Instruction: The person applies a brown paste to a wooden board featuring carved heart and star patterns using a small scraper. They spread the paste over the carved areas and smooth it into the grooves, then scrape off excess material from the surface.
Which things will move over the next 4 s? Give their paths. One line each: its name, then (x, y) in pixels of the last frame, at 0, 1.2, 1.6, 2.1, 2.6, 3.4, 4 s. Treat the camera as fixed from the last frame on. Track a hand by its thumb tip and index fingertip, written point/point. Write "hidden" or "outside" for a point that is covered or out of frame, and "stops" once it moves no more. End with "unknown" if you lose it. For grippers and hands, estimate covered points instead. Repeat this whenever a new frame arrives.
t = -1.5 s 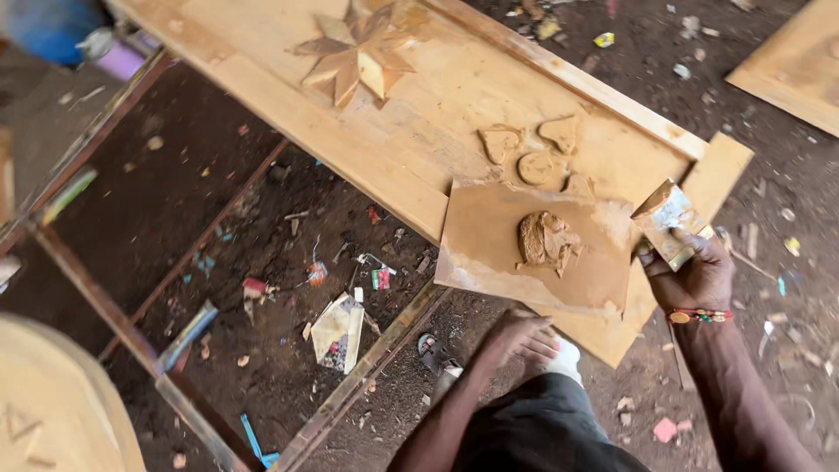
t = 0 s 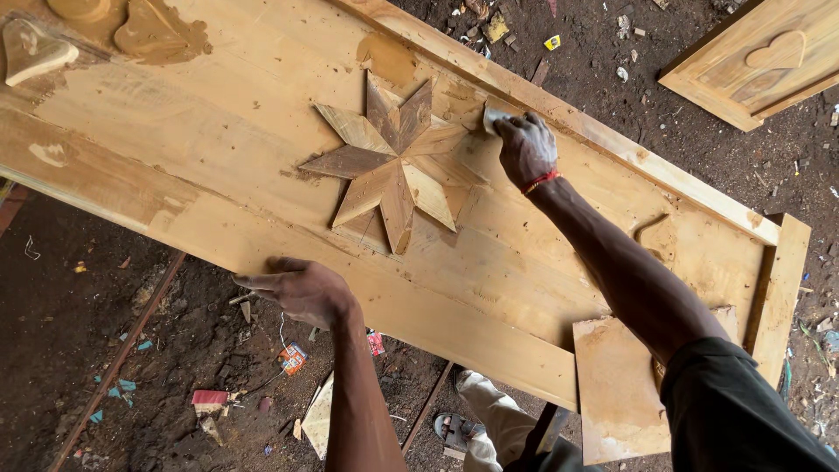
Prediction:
small metal scraper: (498, 119) (449, 88) (451, 69) (423, 45) (443, 41) (488, 91) (453, 66)
right hand: (506, 131)/(495, 123) (473, 80)/(459, 81) (470, 63)/(464, 72) (441, 51)/(434, 47) (461, 43)/(463, 51) (496, 84)/(494, 87) (471, 66)/(461, 52)

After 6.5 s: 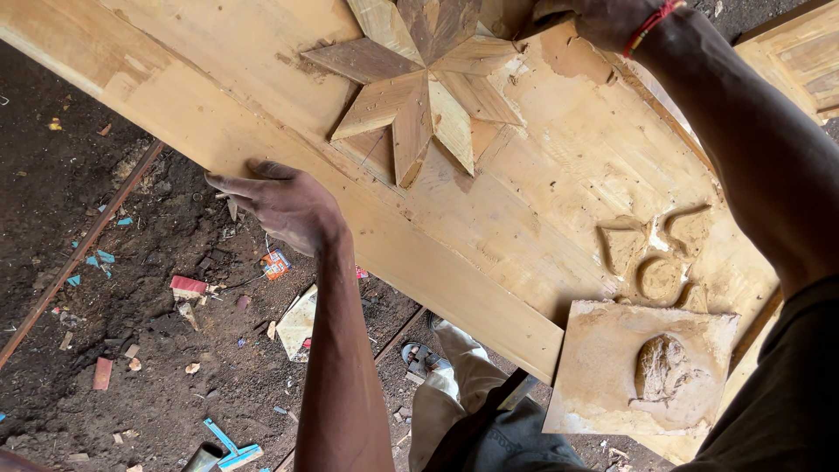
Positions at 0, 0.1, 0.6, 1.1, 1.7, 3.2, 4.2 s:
small metal scraper: (544, 22) (547, 26) (567, 7) (589, 74) (538, 11) (537, 50) (620, 87)
right hand: (568, 11)/(543, 11) (567, 13)/(541, 12) (594, 2)/(590, 15) (637, 64)/(583, 78) (558, 14)/(540, 7) (557, 46)/(553, 53) (631, 91)/(622, 82)

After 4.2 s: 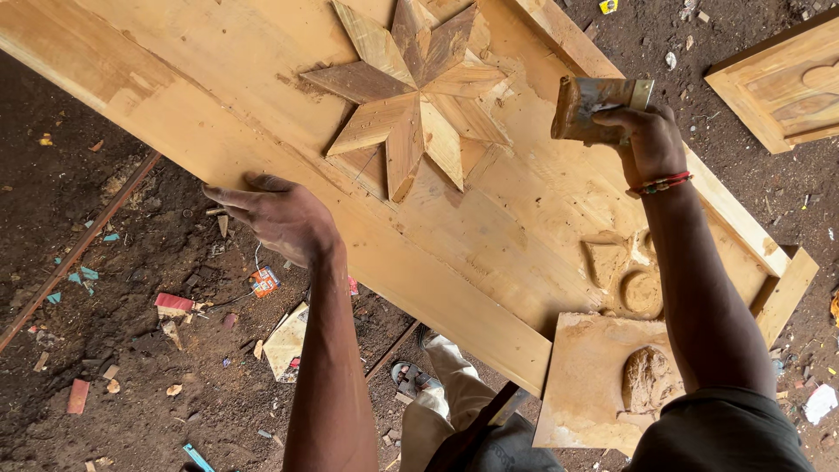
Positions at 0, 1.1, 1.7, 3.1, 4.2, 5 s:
small metal scraper: (598, 109) (631, 115) (544, 131) (526, 50) (646, 174) outside
left hand: (250, 177)/(201, 189) (244, 176)/(198, 190) (247, 178)/(198, 189) (244, 176)/(199, 188) (239, 173)/(194, 188) (360, 328)/(349, 311)
right hand: (607, 112)/(599, 104) (634, 112)/(633, 106) (563, 123)/(544, 121) (570, 45)/(527, 49) (650, 183)/(644, 166) outside

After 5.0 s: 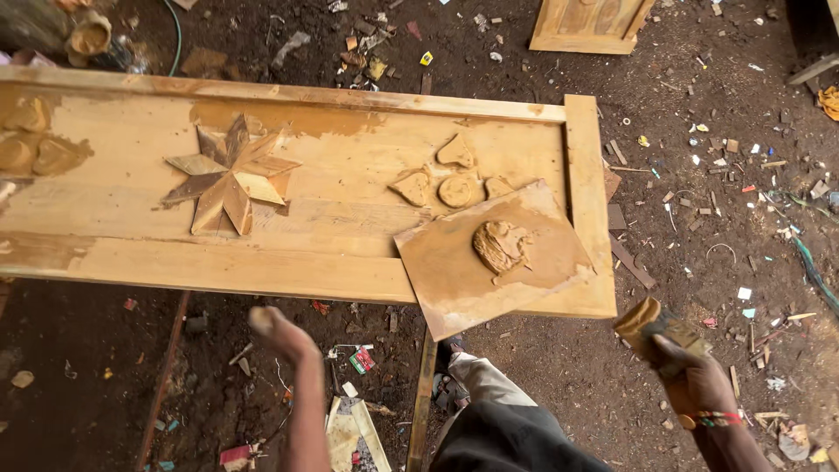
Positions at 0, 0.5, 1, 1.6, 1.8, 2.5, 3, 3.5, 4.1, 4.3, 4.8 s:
small metal scraper: (657, 334) (701, 314) (787, 192) (659, 39) (616, 17) (549, 121) (549, 119) (535, 125) (535, 128) (539, 132) (533, 140)
flat palette sheet with a lump of brown paste: (494, 257) (505, 254) (527, 273) (531, 276) (547, 224) stops
left hand: (270, 309)/(266, 307) (431, 297)/(426, 292) (484, 350)/(476, 329) (519, 429)/(505, 391) (591, 397)/(566, 377) (675, 168)/(665, 177) (681, 171)/(669, 177) (672, 148)/(661, 156) (669, 135)/(657, 143) (669, 135)/(657, 143) (669, 126)/(657, 136)
right hand: (659, 341)/(655, 324) (711, 320)/(706, 301) (799, 196)/(784, 181) (668, 33)/(653, 35) (624, 13)/(611, 20) (544, 100)/(541, 115) (545, 105)/(545, 116) (528, 119)/(530, 132) (530, 120)/(529, 133) (535, 125)/(533, 136) (527, 133)/(525, 147)

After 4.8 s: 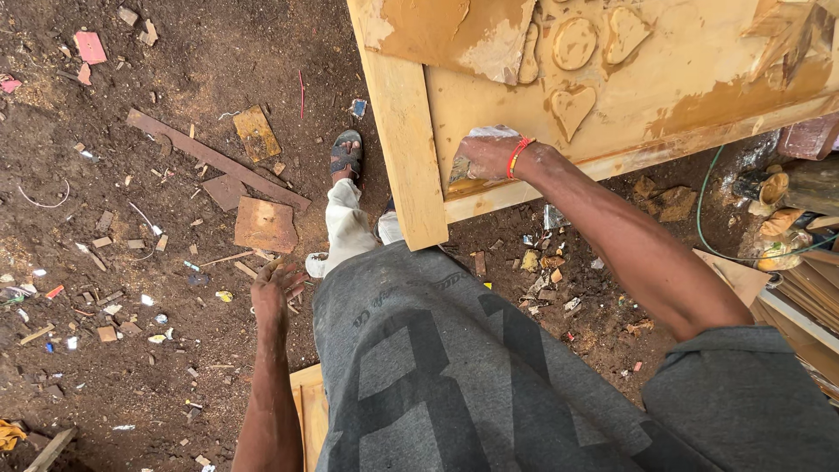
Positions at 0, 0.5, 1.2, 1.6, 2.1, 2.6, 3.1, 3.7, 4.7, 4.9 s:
small metal scraper: (460, 168) (458, 176) (499, 170) (499, 162) (521, 146) (520, 147) (518, 153) (543, 161) (548, 144) (552, 145)
left hand: (277, 272)/(279, 259) (282, 269)/(284, 259) (293, 270)/(295, 262) (297, 264)/(299, 255) (300, 275)/(301, 266) (312, 271)/(313, 263) (313, 283)/(313, 272) (316, 279)/(316, 269) (340, 279)/(339, 270) (339, 282)/(340, 274)
right hand: (477, 169)/(464, 158) (476, 175)/(467, 170) (513, 182)/(493, 170) (522, 161)/(503, 150) (534, 154)/(520, 150) (542, 150)/(528, 137) (535, 154)/(525, 146) (563, 153)/(549, 150) (569, 145)/(561, 143) (569, 148)/(566, 143)

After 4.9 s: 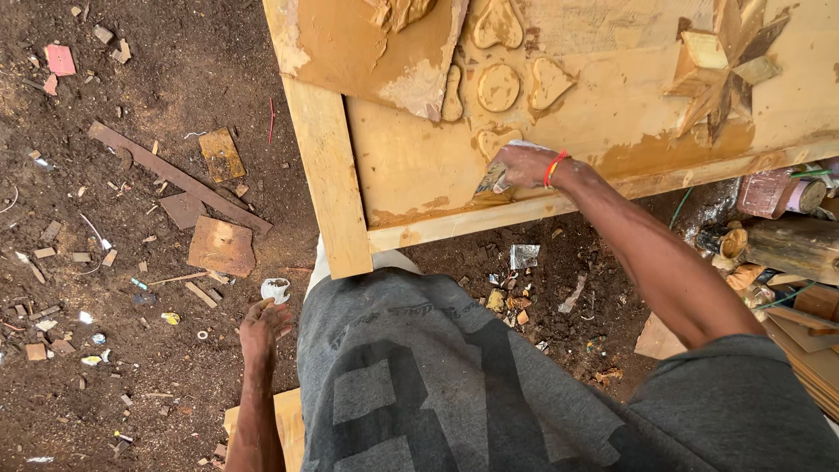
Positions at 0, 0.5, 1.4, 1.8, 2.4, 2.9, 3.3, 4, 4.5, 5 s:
small metal scraper: (490, 180) (473, 194) (422, 198) (402, 197) (394, 194) (506, 189) (507, 175) (489, 176) (478, 185) (523, 181)
left hand: (268, 306)/(272, 297) (258, 277)/(262, 269) (259, 286)/(264, 277) (281, 296)/(284, 286) (307, 313)/(307, 304) (315, 300)/(316, 291) (310, 297)/(313, 287) (312, 304)/(313, 295) (309, 300)/(310, 291) (323, 293)/(324, 285)
right hand: (505, 184)/(505, 179) (491, 194)/(473, 189) (439, 200)/(424, 192) (419, 199)/(402, 193) (407, 199)/(400, 189) (520, 194)/(505, 182) (520, 182)/(510, 168) (499, 190)/(492, 174) (488, 190)/(478, 176) (532, 183)/(531, 184)

